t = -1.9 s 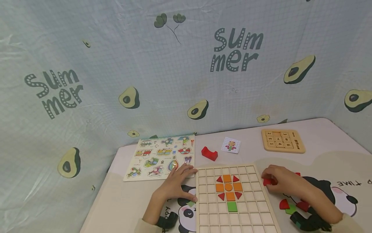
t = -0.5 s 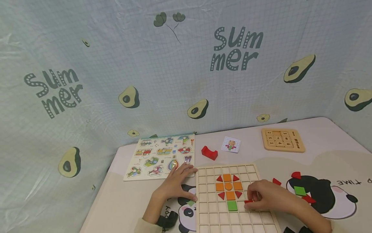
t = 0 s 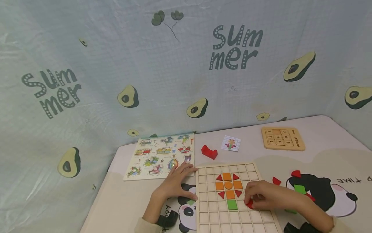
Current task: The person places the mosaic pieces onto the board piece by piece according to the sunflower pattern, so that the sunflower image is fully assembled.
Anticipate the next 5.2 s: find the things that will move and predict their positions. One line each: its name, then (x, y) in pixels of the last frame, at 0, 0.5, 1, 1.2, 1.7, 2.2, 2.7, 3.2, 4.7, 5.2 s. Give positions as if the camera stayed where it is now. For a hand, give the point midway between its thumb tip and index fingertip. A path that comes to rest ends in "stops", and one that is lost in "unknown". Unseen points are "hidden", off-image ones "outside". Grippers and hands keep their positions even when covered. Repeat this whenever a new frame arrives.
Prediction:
red quarter-circle mosaic piece: (249, 204) (246, 205) stops
red quarter-circle mosaic piece: (277, 181) (277, 181) (277, 181) (277, 181) (277, 181) (277, 181) (277, 181) (276, 181) (253, 199) (252, 203)
right hand: (246, 205) (242, 206) (239, 209) (239, 210) (244, 203) (257, 190) (273, 187) (271, 184) (247, 203) (246, 205)

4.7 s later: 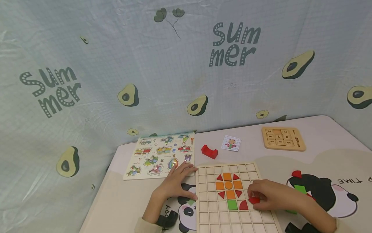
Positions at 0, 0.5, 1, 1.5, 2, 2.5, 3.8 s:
red quarter-circle mosaic piece: (285, 203) (285, 203) (285, 203) (285, 203) (282, 202) (280, 199) (242, 207)
right hand: (247, 203) (246, 206) (249, 207) (264, 202) (278, 203) (276, 200) (238, 211)

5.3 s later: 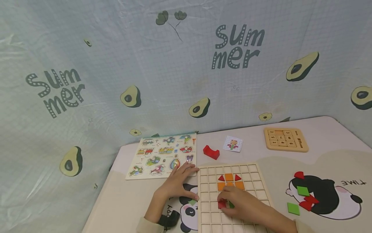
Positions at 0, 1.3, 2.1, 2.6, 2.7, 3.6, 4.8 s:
red quarter-circle mosaic piece: (299, 175) (299, 175) (299, 175) (299, 175) (299, 175) (300, 175) (289, 177)
right hand: (217, 207) (219, 210) (244, 192) (267, 183) (271, 183) (291, 178) (284, 180)

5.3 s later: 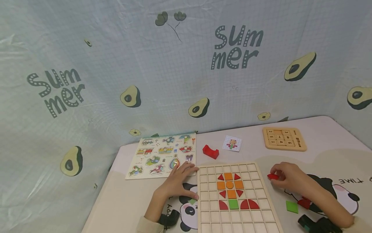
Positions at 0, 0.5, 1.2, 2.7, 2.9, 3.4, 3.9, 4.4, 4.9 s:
red quarter-circle mosaic piece: (273, 177) (256, 182) (235, 192) (214, 206) stops
right hand: (268, 180) (252, 186) (231, 194) (211, 209) (213, 207) (227, 199) (246, 195) (271, 192) (285, 206)

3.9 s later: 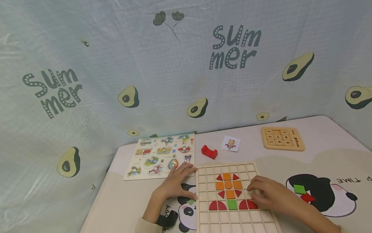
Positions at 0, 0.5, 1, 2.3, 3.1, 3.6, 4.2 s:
green square mosaic piece: (291, 207) (291, 207) (290, 206) (269, 201) (246, 212) (237, 218) (234, 215)
right hand: (245, 195) (269, 192) (284, 206) (262, 203) (239, 215) (231, 223) (228, 221)

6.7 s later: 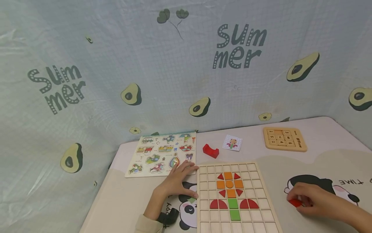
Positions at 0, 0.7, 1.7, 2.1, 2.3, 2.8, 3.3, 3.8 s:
red quarter-circle mosaic piece: (295, 202) (273, 199) (258, 213) (258, 215) (256, 213) (257, 214) stops
right hand: (288, 204) (267, 202) (247, 217) (253, 217) (255, 218) (253, 219) stops

